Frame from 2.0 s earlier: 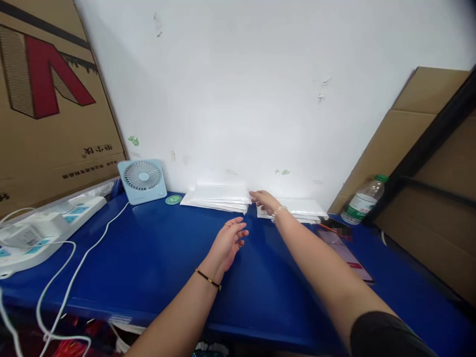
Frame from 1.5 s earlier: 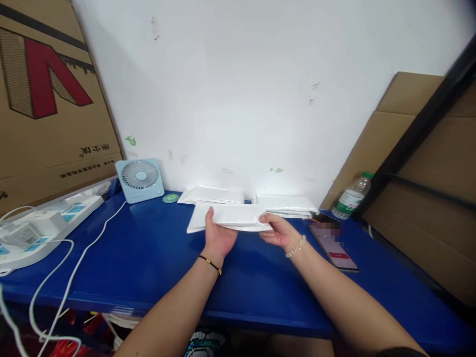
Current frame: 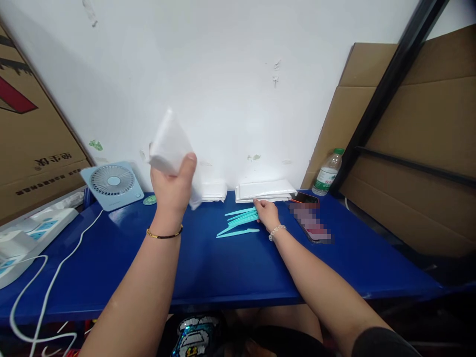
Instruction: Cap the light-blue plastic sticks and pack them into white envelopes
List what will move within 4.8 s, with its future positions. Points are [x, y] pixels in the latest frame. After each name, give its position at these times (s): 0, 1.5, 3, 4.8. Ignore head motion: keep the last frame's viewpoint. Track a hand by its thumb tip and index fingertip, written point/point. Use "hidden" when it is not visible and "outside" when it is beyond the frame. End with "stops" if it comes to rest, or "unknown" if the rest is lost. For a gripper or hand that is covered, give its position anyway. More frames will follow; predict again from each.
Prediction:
white padded envelope: [174, 154] [167, 227] stops
left hand: [196, 160]/[178, 142] [230, 215]/[230, 214] [233, 222]/[228, 220] unknown
right hand: [255, 200]/[260, 211] [255, 207]/[259, 213] [260, 218]/[261, 216] [256, 223]/[260, 223]

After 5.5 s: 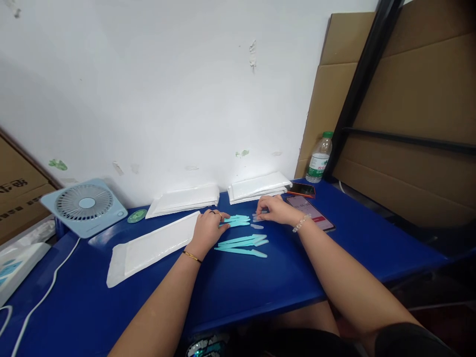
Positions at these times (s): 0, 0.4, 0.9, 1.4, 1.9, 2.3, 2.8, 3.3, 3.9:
left hand: [229, 225]/[228, 222] [238, 239]/[235, 241] [230, 229]/[227, 225] [239, 236]/[234, 238] [243, 245]/[239, 245] [232, 229]/[228, 229] [241, 242]/[236, 243] [228, 224]/[224, 228] [225, 223]/[221, 227]
right hand: [256, 219]/[260, 218] [258, 239]/[260, 234] [260, 222]/[262, 222] [258, 236]/[263, 233] [259, 230]/[262, 230] [259, 223]/[262, 224] [256, 237]/[253, 233] [254, 212]/[251, 213] [251, 210]/[250, 208]

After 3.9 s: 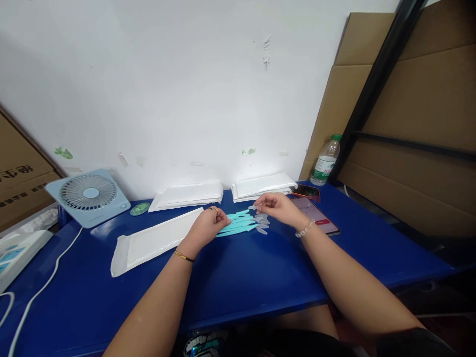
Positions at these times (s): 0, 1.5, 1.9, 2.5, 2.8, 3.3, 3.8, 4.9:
left hand: [230, 221]/[225, 224] [235, 235]/[235, 232] [233, 231]/[232, 235] [230, 233]/[229, 238] [229, 233]/[229, 238] [230, 234]/[230, 238] [237, 238]/[236, 242] [227, 221]/[226, 227]

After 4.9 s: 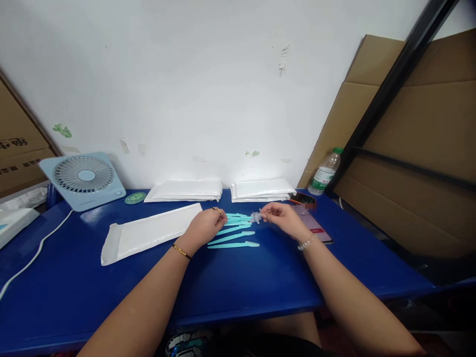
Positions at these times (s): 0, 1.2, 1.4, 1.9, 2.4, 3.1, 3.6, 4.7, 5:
left hand: [225, 219]/[223, 225] [229, 231]/[227, 230] [227, 230]/[224, 233] [227, 225]/[225, 228] [234, 235]/[230, 237] [227, 226]/[225, 228] [223, 224]/[223, 231] [227, 223]/[226, 222] [222, 222]/[221, 223]
right hand: [263, 216]/[262, 216] [260, 222]/[264, 222] [261, 223]/[264, 224] [259, 222]/[257, 223] [256, 231]/[253, 232] [260, 213]/[255, 212] [260, 216]/[258, 213] [262, 221]/[259, 219] [261, 221]/[261, 224]

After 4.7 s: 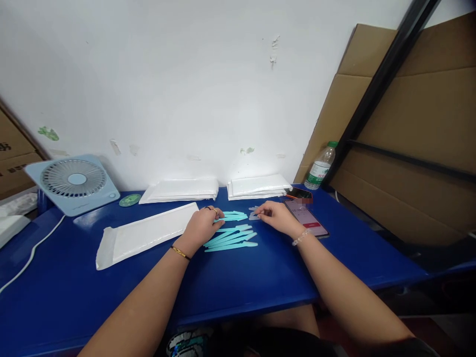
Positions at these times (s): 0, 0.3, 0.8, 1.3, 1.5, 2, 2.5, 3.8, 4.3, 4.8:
left hand: [223, 222]/[222, 221] [218, 220]/[217, 222] [219, 217]/[218, 218] [228, 225]/[224, 226] [221, 223]/[220, 222] [220, 216]/[218, 223] [220, 215]/[219, 222] [217, 213]/[217, 218] [220, 216]/[220, 214] [216, 215]/[215, 217]
right hand: [258, 218]/[255, 216] [257, 218]/[257, 221] [258, 209]/[256, 208] [255, 218]/[251, 216] [257, 217]/[253, 216] [255, 214]/[253, 218] [254, 215]/[251, 218] [254, 211]/[251, 214] [260, 207]/[257, 208] [259, 209]/[258, 211]

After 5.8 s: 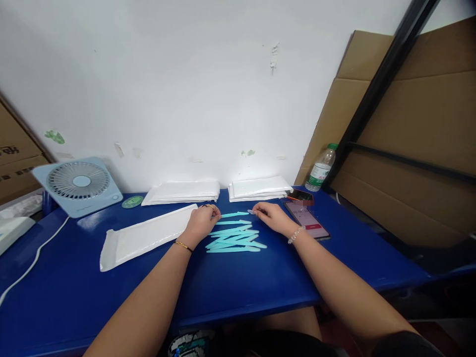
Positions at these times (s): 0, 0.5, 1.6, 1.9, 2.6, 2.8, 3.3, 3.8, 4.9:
white padded envelope: [149, 236] [149, 236] [149, 236] [149, 236] [156, 236] [183, 229] [209, 213] [221, 228] [222, 210]
bunch of light-blue plastic sticks: [234, 237] [240, 236] [249, 239] [264, 255] [273, 221] [275, 218] [265, 212] [268, 212] [264, 162]
left hand: [219, 216]/[219, 218] [236, 248]/[233, 218] [264, 246]/[254, 250] [284, 289]/[266, 278] [174, 222]/[165, 218] [186, 205]/[182, 208] [180, 204]/[156, 197] [229, 241]/[235, 205] [239, 213]/[226, 182]
right hand: [256, 212]/[254, 214] [249, 231]/[245, 219] [249, 229]/[237, 230] [258, 276]/[242, 258] [260, 221]/[256, 222] [260, 218]/[258, 217] [251, 211]/[260, 216] [256, 217]/[264, 218] [251, 157]/[244, 170]

